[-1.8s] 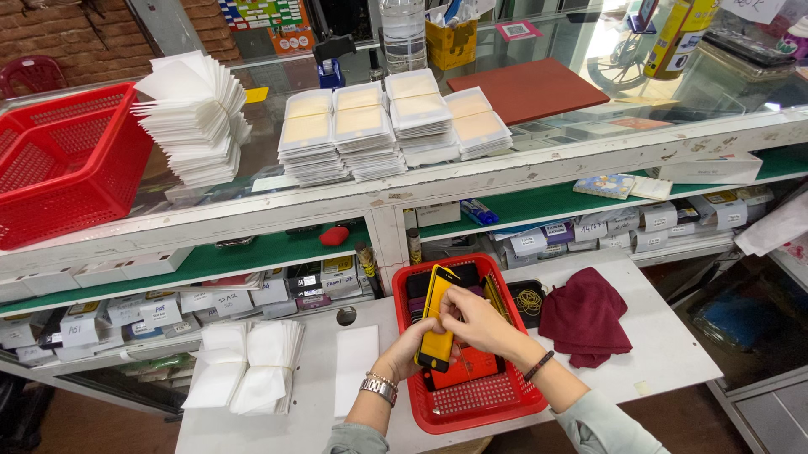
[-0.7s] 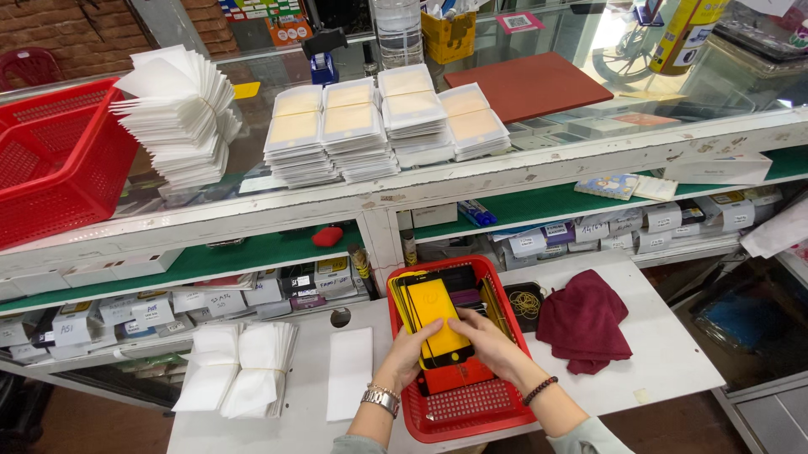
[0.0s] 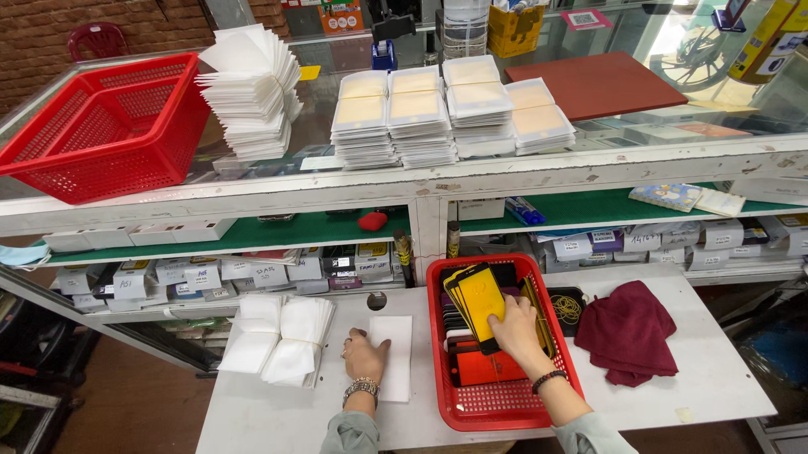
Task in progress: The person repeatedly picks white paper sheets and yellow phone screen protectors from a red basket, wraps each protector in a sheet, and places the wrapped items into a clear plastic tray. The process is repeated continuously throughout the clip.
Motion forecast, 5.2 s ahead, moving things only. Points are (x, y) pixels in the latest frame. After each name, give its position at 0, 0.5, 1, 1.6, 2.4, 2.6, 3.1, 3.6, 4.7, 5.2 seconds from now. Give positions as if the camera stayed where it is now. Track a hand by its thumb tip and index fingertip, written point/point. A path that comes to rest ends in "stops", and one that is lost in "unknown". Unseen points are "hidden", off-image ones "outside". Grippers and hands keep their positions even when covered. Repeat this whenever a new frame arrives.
yellow screen protector: (486, 306) (488, 296) (478, 265) (447, 259) (357, 357) (350, 365) (338, 376) stops
yellow screen protector: hidden (471, 313) (471, 313) (471, 313) (471, 313) (471, 313) (496, 303) (486, 299) (446, 257) (417, 293)
white paper sleeve: (390, 357) (393, 354) (402, 328) (412, 333) (356, 358) (349, 365) (338, 376) stops
white paper sleeve: hidden hidden (388, 373) (388, 373) (388, 373) (388, 373) (400, 358) (403, 356) (411, 329) (409, 338)
left hand: (391, 338)/(362, 328) (381, 327)/(371, 323) (400, 311)/(398, 315) (403, 312)/(407, 312) (347, 317)/(337, 309) (339, 332)/(327, 306) (398, 343)/(373, 331) (398, 344)/(380, 339) (414, 310)/(418, 313) (406, 309)/(414, 307)
right hand: (486, 312)/(502, 288) (499, 294)/(500, 291) (477, 280)/(474, 267) (449, 282)/(446, 260) (470, 290)/(485, 268) (475, 314)/(499, 281) (493, 303)/(513, 284) (487, 299)/(494, 292) (450, 268)/(451, 252) (433, 266)/(428, 250)

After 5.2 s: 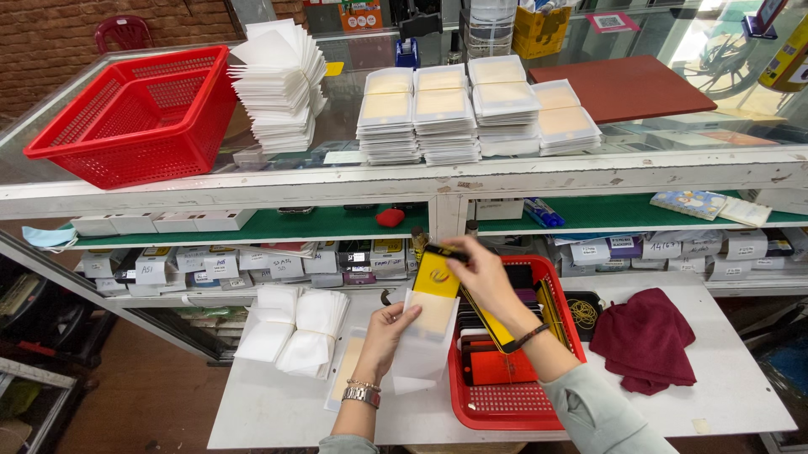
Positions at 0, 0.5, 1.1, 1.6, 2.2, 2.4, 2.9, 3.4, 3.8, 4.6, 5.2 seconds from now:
yellow screen protector: (434, 290) (361, 359) (350, 360) (350, 360) (350, 360) (350, 360) (350, 360) hidden hidden hidden hidden
yellow screen protector: (497, 322) (497, 322) (505, 307) (497, 259) (478, 244) (473, 251) (424, 317) (368, 363) (355, 360) stops
yellow screen protector: hidden hidden hidden (499, 314) (499, 314) (499, 314) (499, 314) (499, 314) (501, 302) (453, 276) (447, 247)
white paper sleeve: (424, 334) (361, 359) (350, 360) (350, 360) (350, 360) (350, 360) (350, 360) hidden hidden hidden hidden
white paper sleeve: hidden (415, 320) (421, 320) (423, 302) (430, 308) (436, 312) (419, 333) (369, 363) (355, 360) stops
white paper sleeve: hidden (412, 361) (412, 361) (412, 361) (412, 361) (412, 361) (412, 361) (412, 361) (416, 349) (426, 320) (439, 343)
left hand: (419, 307)/(427, 305) (377, 318)/(362, 290) (409, 297)/(384, 297) (421, 284)/(423, 286) (436, 304)/(437, 299) (437, 303)/(441, 297) (421, 293)/(426, 291) (365, 322)/(364, 293) (411, 330)/(398, 307) (420, 290)/(422, 290) (450, 317)/(433, 318)
right hand: (448, 265)/(443, 248) (478, 307)/(506, 273) (492, 314)/(516, 283) (508, 258)/(509, 249) (496, 249)/(497, 227) (490, 254)/(490, 230) (441, 272)/(430, 262) (483, 316)/(513, 282) (495, 304)/(517, 279) (460, 263)/(459, 244) (460, 245)/(460, 225)

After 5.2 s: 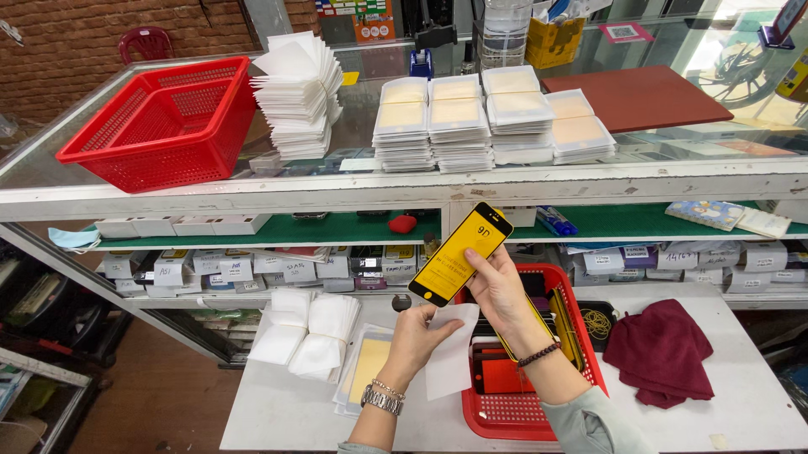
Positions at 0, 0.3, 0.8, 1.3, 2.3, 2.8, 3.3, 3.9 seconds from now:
yellow screen protector: (461, 253) (463, 270) (433, 344) (387, 359) (384, 377) stops
yellow screen protector: (523, 330) (523, 330) (523, 330) (515, 317) stops
white paper sleeve: (451, 351) (439, 339) (434, 342) (387, 359) (384, 377) stops
bundle of white paper sleeves: (324, 335) (324, 335) (324, 335) (324, 335) (382, 291) (434, 301) (438, 304) (462, 302)
thin rubber band: (326, 335) (326, 335) (326, 335) (326, 335) (383, 297) (429, 300) (429, 303) (453, 296)
left hand: (460, 325)/(443, 325) (445, 314)/(448, 313) (441, 300)/(444, 301) (397, 314)/(383, 300) (395, 307)/(364, 273) (426, 308)/(425, 307) (437, 319)/(424, 288) (458, 315)/(436, 260)
right hand: (472, 253)/(472, 233) (472, 266)/(471, 244) (452, 291)/(446, 278) (504, 292)/(505, 276) (439, 305)/(439, 287) (444, 295)/(447, 270) (440, 317)/(444, 310) (459, 310)/(465, 302)

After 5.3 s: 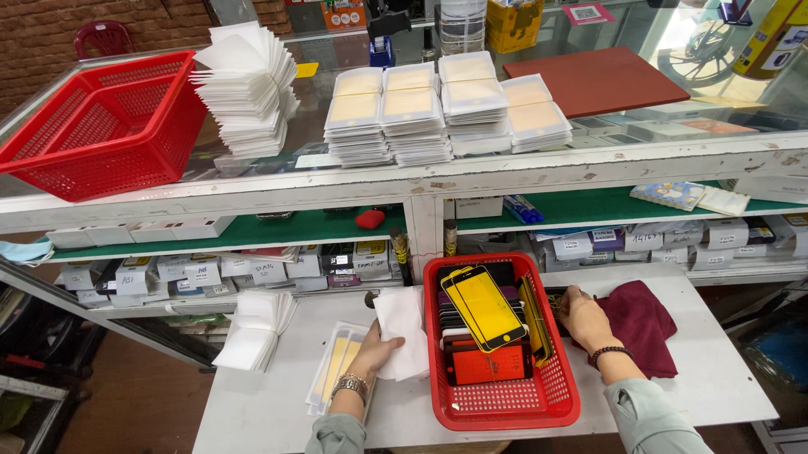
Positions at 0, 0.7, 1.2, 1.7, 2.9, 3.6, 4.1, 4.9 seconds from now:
yellow screen protector: (350, 370) (357, 372) (332, 355) (332, 355) (332, 355) (332, 355) hidden hidden
yellow screen protector: (487, 306) (489, 304) (488, 304) (498, 295) (448, 246) (377, 333) (332, 364) (332, 364)
yellow screen protector: hidden hidden hidden (471, 309) (471, 309) (471, 309) (480, 302) (468, 290)
white paper sleeve: (350, 370) (357, 372) (332, 355) (332, 355) (332, 355) (332, 355) hidden hidden
bundle of white paper sleeves: (403, 332) (384, 345) stops
white paper sleeve: hidden hidden hidden (403, 327) (406, 320) (376, 333) (332, 364) (332, 364)
left hand: (412, 331)/(391, 303) (386, 389)/(343, 331) (388, 310)/(367, 291) (398, 310)/(383, 317) (408, 302)/(411, 302) (379, 291)/(381, 288) (387, 306)/(373, 298) (396, 310)/(388, 308)
right hand: (554, 302)/(559, 293) (492, 275)/(495, 266) (480, 298)/(508, 274) (493, 281)/(500, 273) (463, 248)/(464, 230) (443, 287)/(448, 267) (475, 305)/(500, 279) (478, 283)/(483, 270)

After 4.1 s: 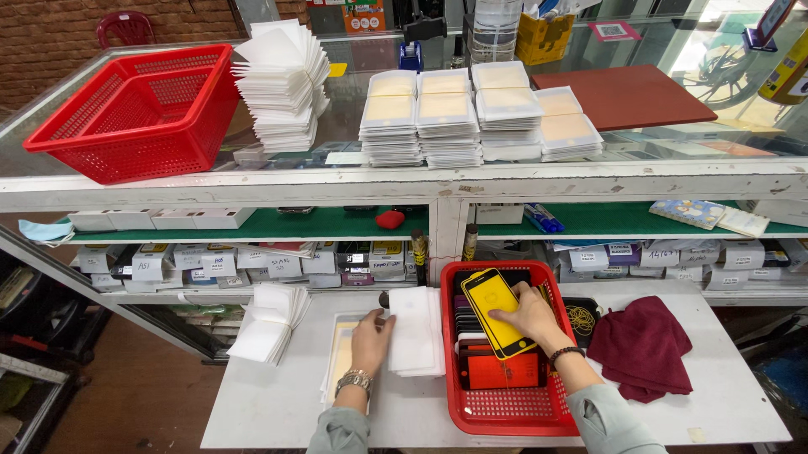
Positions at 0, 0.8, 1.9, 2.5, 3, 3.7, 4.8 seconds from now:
yellow screen protector: (496, 309) (486, 296) (461, 256) (451, 258) (453, 249) (455, 253) (410, 351)
white paper sleeve: (412, 328) (416, 330) (418, 332) (415, 337) (420, 335) (421, 332) (410, 350)
left hand: (400, 308)/(385, 300) (408, 313)/(400, 310) (414, 307)/(421, 308) (413, 305)/(419, 309) (415, 304)/(421, 307) (422, 308)/(425, 310) (412, 291)/(420, 291)
right hand: (486, 313)/(512, 289) (491, 291)/(496, 279) (467, 264)/(468, 243) (457, 265)/(465, 232) (457, 253)/(466, 218) (461, 252)/(462, 227) (435, 290)/(430, 289)

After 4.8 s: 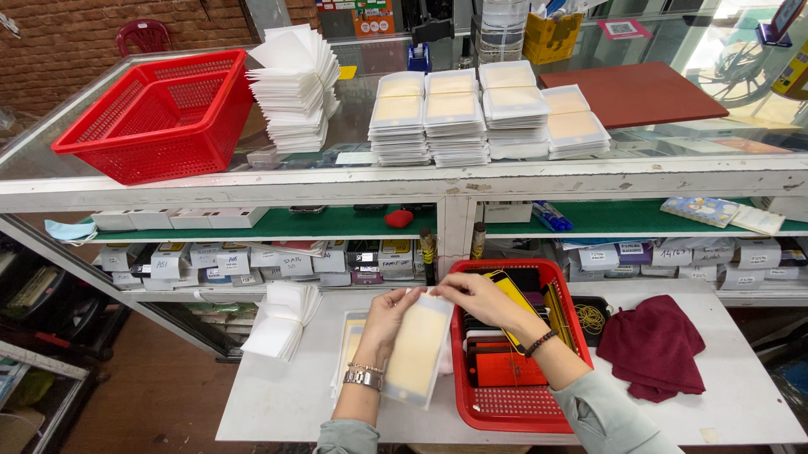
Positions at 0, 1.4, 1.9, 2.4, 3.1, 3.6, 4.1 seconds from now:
yellow screen protector: (418, 348) (356, 370) (356, 370) (356, 370) (356, 370) hidden hidden
yellow screen protector: (514, 306) (524, 305) (495, 227) (496, 236) (433, 315) (363, 358) (355, 358)
white paper sleeve: (418, 348) (356, 370) (356, 370) (356, 370) (356, 370) hidden hidden
white paper sleeve: hidden (416, 318) (437, 310) (435, 311) (432, 321) (363, 358) (355, 358)
left hand: (420, 289)/(429, 290) (419, 293)/(414, 289) (445, 296)/(445, 293) (443, 297)/(444, 296) (432, 292)/(439, 290) (360, 325)/(326, 302) (420, 310)/(408, 314)
right hand: (443, 288)/(438, 287) (511, 296)/(526, 273) (509, 229)/(513, 210) (512, 238)/(515, 220) (454, 266)/(447, 255) (487, 323)/(515, 281) (507, 308)/(513, 278)

